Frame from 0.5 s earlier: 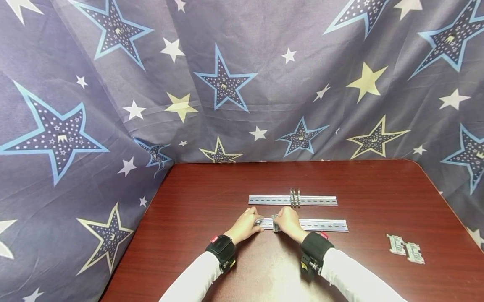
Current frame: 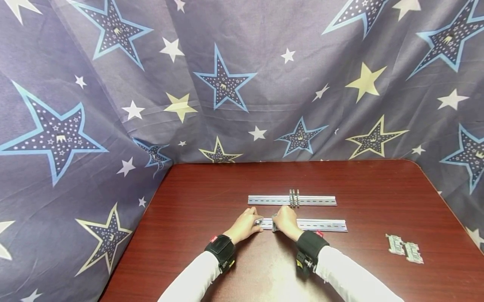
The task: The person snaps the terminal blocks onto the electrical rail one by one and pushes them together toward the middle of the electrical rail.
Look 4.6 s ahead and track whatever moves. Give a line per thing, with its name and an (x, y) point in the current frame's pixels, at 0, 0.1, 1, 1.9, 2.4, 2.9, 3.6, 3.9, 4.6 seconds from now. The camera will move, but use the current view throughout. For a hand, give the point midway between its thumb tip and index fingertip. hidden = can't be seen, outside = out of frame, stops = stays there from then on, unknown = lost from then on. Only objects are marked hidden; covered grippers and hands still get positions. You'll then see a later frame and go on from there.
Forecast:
right hand: (268, 218) (268, 217) (265, 214) (266, 213) (279, 209) (300, 206) (333, 213) (345, 215) (369, 222)

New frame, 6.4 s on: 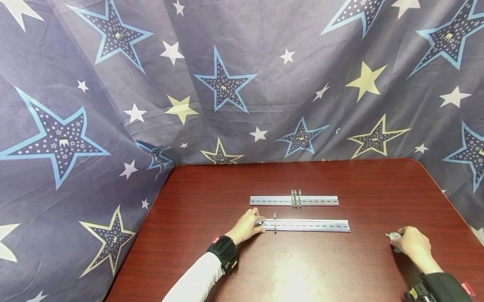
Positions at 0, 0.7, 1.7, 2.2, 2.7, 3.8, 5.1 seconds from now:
grey terminal block: (396, 241) (390, 240) (384, 238) (381, 238) (365, 229) (330, 217) (292, 222)
right hand: (384, 236) (379, 235) (374, 233) (371, 234) (357, 226) (321, 213) (286, 217)

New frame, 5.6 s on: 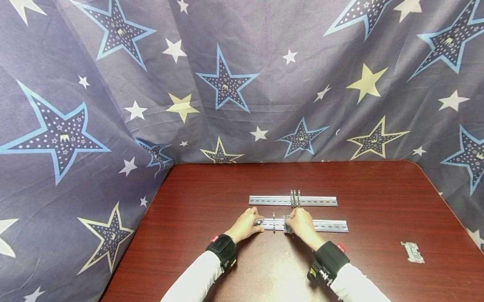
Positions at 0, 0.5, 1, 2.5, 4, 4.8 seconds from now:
right hand: (280, 219) (278, 221) (279, 219) (275, 211) (294, 206) (327, 212)

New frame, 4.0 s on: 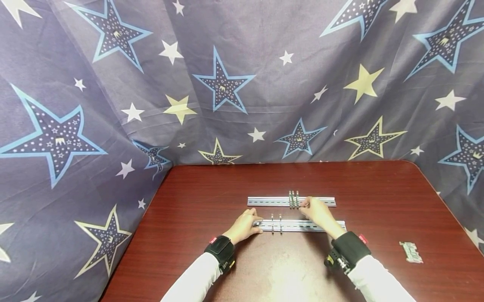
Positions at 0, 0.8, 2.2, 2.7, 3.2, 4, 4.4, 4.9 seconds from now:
grey terminal block: (411, 252) (411, 252) (411, 252) (410, 252) (407, 250) (405, 245) stops
right hand: (292, 207) (326, 213) (393, 236) (394, 242) (396, 244) (393, 239) (392, 239) (389, 241)

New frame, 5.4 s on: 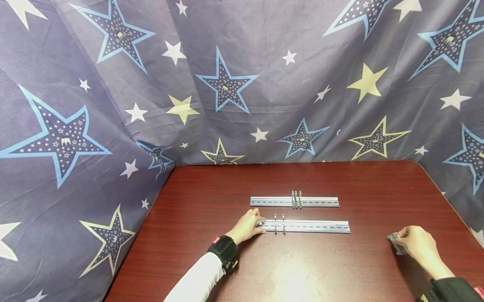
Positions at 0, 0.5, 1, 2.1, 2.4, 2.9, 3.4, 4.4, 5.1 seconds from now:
grey terminal block: (397, 243) (377, 232) (358, 224) (324, 217) (316, 218) (304, 222) (299, 225) (296, 225) (294, 224)
right hand: (386, 237) (367, 227) (348, 220) (315, 213) (308, 213) (296, 217) (291, 220) (289, 221) (287, 218)

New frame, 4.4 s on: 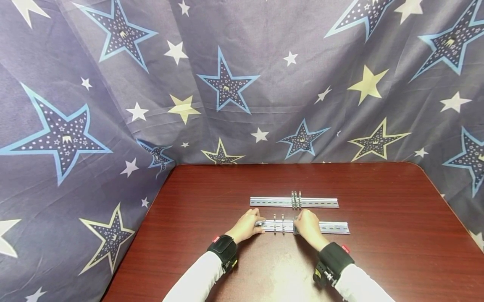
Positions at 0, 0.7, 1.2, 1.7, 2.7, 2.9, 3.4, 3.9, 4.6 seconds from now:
right hand: (289, 221) (287, 218) (287, 215) (286, 216) (305, 207) (309, 209) (316, 216) (319, 224) (321, 227)

